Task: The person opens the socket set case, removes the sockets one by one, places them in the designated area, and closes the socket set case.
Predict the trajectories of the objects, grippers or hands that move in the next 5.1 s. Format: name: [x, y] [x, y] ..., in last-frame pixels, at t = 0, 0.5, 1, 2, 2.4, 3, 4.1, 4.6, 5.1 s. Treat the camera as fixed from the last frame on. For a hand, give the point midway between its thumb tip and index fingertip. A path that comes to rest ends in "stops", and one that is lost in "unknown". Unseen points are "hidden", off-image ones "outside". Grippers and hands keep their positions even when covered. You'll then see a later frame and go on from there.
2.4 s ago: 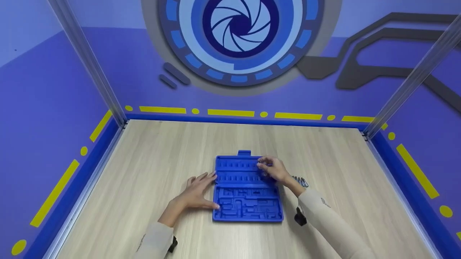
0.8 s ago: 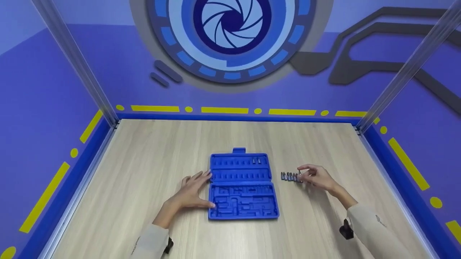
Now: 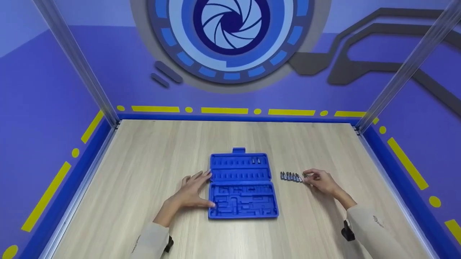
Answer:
right hand: [306, 179] [302, 178] [300, 171] [259, 162] [257, 162] [255, 162] [256, 162] [255, 163] [262, 162]

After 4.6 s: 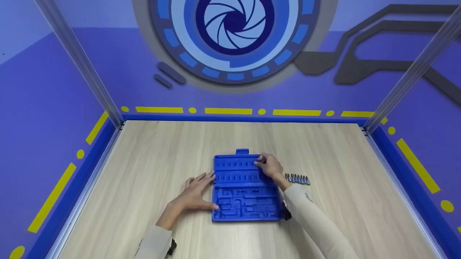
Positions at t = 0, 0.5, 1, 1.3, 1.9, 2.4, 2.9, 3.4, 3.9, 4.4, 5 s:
small metal bit socket: [257, 160] [264, 159] [273, 162] [284, 165] [306, 171] [314, 177] [311, 178] stops
right hand: [259, 165] [266, 164] [275, 165] [286, 167] [307, 173] [315, 181] [313, 180] [312, 180] [312, 175] [289, 163] [268, 165]

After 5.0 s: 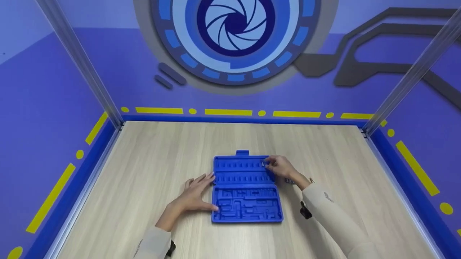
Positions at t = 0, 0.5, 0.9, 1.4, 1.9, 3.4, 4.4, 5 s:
small metal bit socket: [263, 164] [262, 163] [263, 162] [263, 161] [264, 159] [274, 162] [302, 168] [316, 175]
right hand: [268, 166] [265, 164] [265, 164] [265, 164] [266, 164] [274, 166] [303, 171] [316, 177]

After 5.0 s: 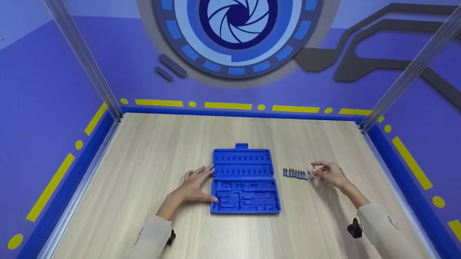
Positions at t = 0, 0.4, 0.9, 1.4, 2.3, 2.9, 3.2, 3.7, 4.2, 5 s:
right hand: [314, 170] [316, 175] [314, 175] [311, 176] [307, 168] [286, 168] [275, 166] [272, 165] [274, 153] [275, 152]

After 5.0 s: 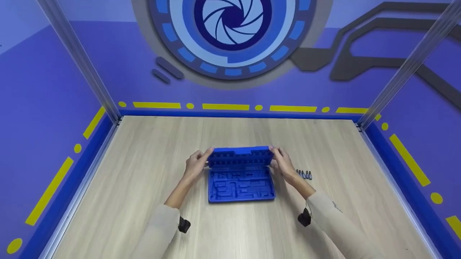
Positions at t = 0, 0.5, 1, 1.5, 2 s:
left hand: [211, 157] [219, 168] [221, 182] stops
right hand: [272, 152] [271, 168] [270, 186] [259, 185] [245, 185]

